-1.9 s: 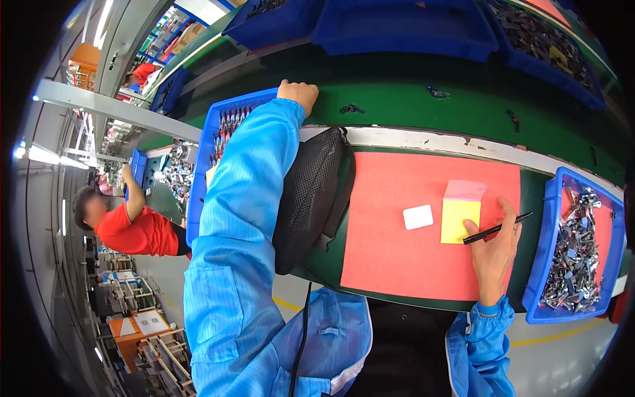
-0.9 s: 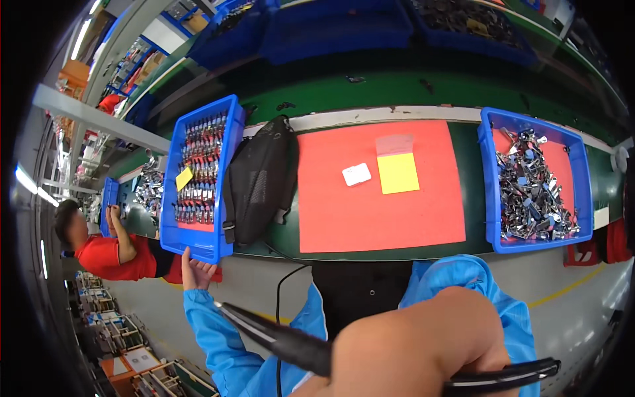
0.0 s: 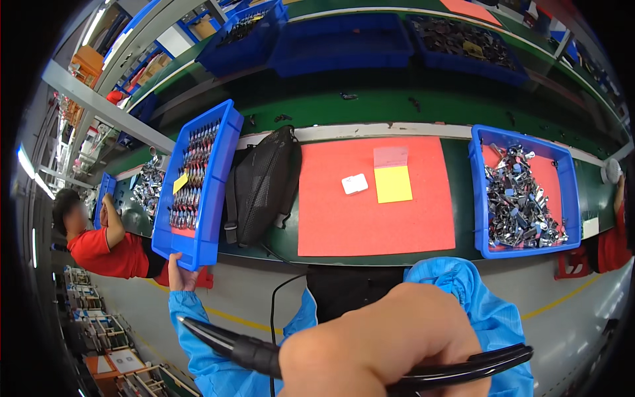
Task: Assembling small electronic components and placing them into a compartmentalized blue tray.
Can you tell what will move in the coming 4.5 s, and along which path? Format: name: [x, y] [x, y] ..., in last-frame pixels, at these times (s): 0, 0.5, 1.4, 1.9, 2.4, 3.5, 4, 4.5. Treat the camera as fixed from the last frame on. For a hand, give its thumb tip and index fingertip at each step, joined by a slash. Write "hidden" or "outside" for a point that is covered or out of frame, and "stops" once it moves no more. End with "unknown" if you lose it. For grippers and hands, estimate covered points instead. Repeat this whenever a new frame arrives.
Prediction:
blue tray with rows of clipped components: [196, 183] [200, 167] [223, 50] [237, 55] [243, 64] [233, 24] stops
black pen: [357, 369] [458, 220] [456, 233] [452, 233] [458, 228] [447, 261] [482, 231] [476, 241]
left hand: [179, 252]/[183, 243] [177, 240]/[182, 229] [200, 60]/[205, 64] [201, 41]/[208, 45] [215, 39]/[221, 43] [425, 155]/[426, 135] [212, 281]/[212, 250] [214, 291]/[218, 274]
right hand: outside [430, 185]/[435, 186] [451, 209]/[458, 206] [451, 213]/[460, 208] [448, 211]/[459, 206] [442, 233]/[453, 227] [467, 221]/[478, 210] [472, 214]/[474, 205]

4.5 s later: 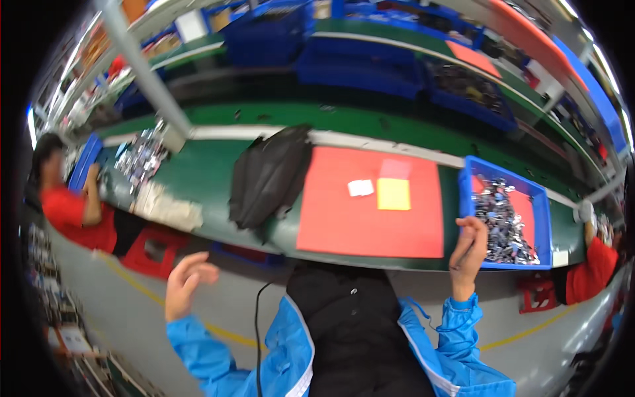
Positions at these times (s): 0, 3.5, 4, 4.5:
black pen: [466, 250] hidden [581, 212] hidden
empty blue plastic tray: [359, 66] [181, 212] [192, 204] [194, 196]
red foam liner sheet: hidden hidden [403, 163] [409, 189]
small pink scrap: hidden [142, 200] [156, 190] hidden
left hand: [199, 270]/[205, 252] [177, 303]/[183, 312] [209, 282]/[213, 291] [177, 188]/[176, 183]

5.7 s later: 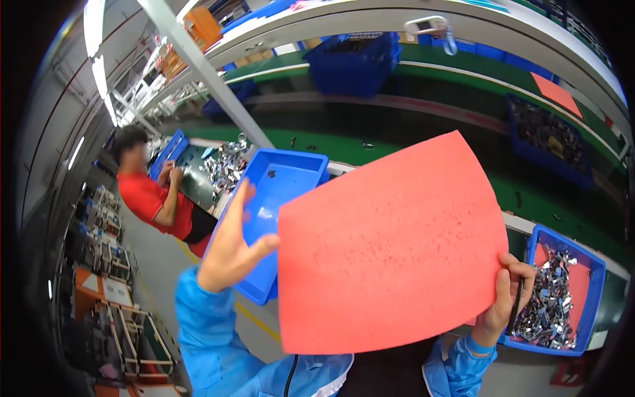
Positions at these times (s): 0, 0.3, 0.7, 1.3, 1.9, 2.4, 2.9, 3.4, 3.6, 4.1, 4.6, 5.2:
black pen: [516, 303] [468, 255] [478, 255] [487, 266] [495, 271] [492, 270] [498, 269] [497, 273] [497, 273] [503, 280] [509, 286] [514, 298]
red foam liner sheet: [392, 248] [322, 232] [258, 223] [268, 219] [280, 216] [295, 219] [284, 219] [271, 212] [271, 210] [284, 222] stops
left hand: [274, 239]/[247, 189] [253, 274]/[254, 252] [244, 271]/[245, 258] [246, 269]/[254, 268] [272, 221]/[266, 204] [283, 188]/[278, 174] [260, 247]/[273, 214] [260, 267]/[263, 250] [254, 260]/[254, 248] [295, 213]/[301, 195] [313, 218]/[319, 199] [323, 206]/[328, 188]
right hand: [500, 274]/[509, 268] [445, 237]/[448, 226] [463, 233]/[460, 228] [474, 245]/[471, 240] [484, 247]/[480, 244] [480, 247]/[478, 244] [485, 242]/[483, 241] [486, 244]/[482, 242] [487, 248]/[485, 243] unknown

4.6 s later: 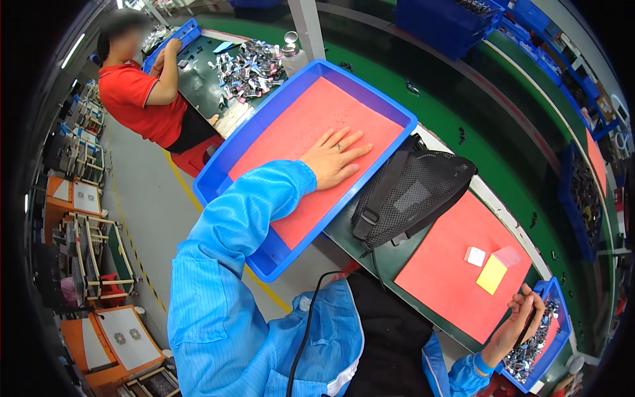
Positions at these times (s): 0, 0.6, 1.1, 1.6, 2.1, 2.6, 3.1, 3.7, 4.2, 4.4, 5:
black pen: [527, 324] [524, 334] [521, 335] [517, 337] [500, 317] [498, 318] [512, 312] [532, 302] stops
small dark blue earbud component: [534, 219] [534, 219] [534, 219] [534, 219] [534, 219] [534, 219] [534, 219] [534, 219] [520, 194] [515, 185] [495, 284]
left hand: [356, 164]/[369, 143] [369, 152]/[382, 133] [328, 142]/[323, 112] [335, 124]/[338, 104] outside outside [529, 312]/[530, 307] [513, 279]/[528, 272] [516, 206]/[523, 200] [505, 192]/[510, 186] [484, 280]/[483, 272]
right hand: [531, 300]/[531, 293] [530, 311]/[530, 304] [527, 314]/[527, 307] [524, 312]/[520, 305] [501, 295]/[502, 292] [499, 300]/[499, 297] [494, 301]/[502, 290] [517, 317]/[526, 298] [525, 307]/[521, 293] [497, 313]/[495, 309] [487, 285]/[511, 269]

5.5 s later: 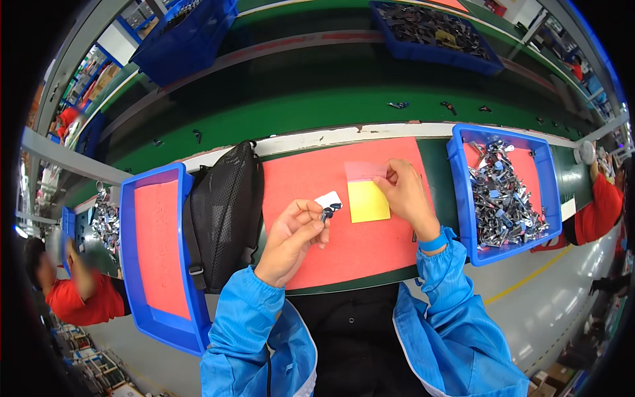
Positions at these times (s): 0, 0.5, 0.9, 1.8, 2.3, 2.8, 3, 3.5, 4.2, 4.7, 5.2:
yellow sticky note pad with pink flap: [368, 198] [402, 180] stops
small dark blue earbud component: [329, 210] [328, 205] [339, 218] [337, 202] [356, 204] [359, 211] [366, 204] [360, 207] [362, 214] [337, 215] [332, 201]
left hand: [319, 223]/[318, 211] [316, 218]/[317, 206] [327, 225]/[335, 214] [333, 217]/[329, 205] [348, 220]/[345, 204] [343, 213]/[345, 201] [352, 215]/[353, 202] [345, 219]/[346, 203] [349, 225]/[352, 216] [329, 225]/[331, 210] [316, 217]/[323, 204]
right hand: [376, 181]/[384, 172] [410, 164]/[416, 147] [338, 231]/[334, 213] [345, 211]/[334, 197] [359, 208]/[348, 192] [362, 222]/[353, 202] [363, 216]/[361, 197] [365, 215]/[361, 198] [370, 220]/[356, 206] [368, 231]/[358, 221] [380, 241]/[369, 235]

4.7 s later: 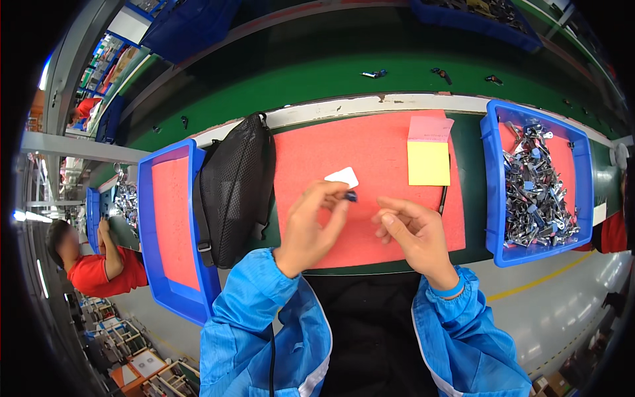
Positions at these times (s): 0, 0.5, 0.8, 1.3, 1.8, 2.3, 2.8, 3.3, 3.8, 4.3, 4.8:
small dark blue earbud component: [349, 197] [345, 181] [350, 177] [343, 176] [341, 175] [375, 179] [338, 178] [328, 194] [343, 216] [345, 213] [348, 220]
metal clip with pink tip: hidden hidden hidden hidden hidden [416, 239] [343, 226] [366, 206] [363, 214] [363, 216] [374, 224]
left hand: [344, 205]/[346, 190] [332, 195]/[338, 181] [334, 195]/[341, 181] [333, 179]/[331, 175] [333, 173]/[326, 168] [366, 186]/[364, 178] [321, 188]/[324, 174] [314, 206]/[310, 183] [325, 223]/[331, 204] [326, 226]/[328, 217] [332, 235]/[328, 224]
right hand: [386, 215]/[376, 203] [398, 227]/[387, 219] [438, 240]/[428, 230] [532, 158]/[533, 150] [523, 145]/[515, 137] [420, 260]/[419, 238] [346, 251]/[350, 237] [382, 221]/[385, 214] [381, 227]/[383, 220] [380, 230]/[382, 221] [373, 240]/[380, 217]

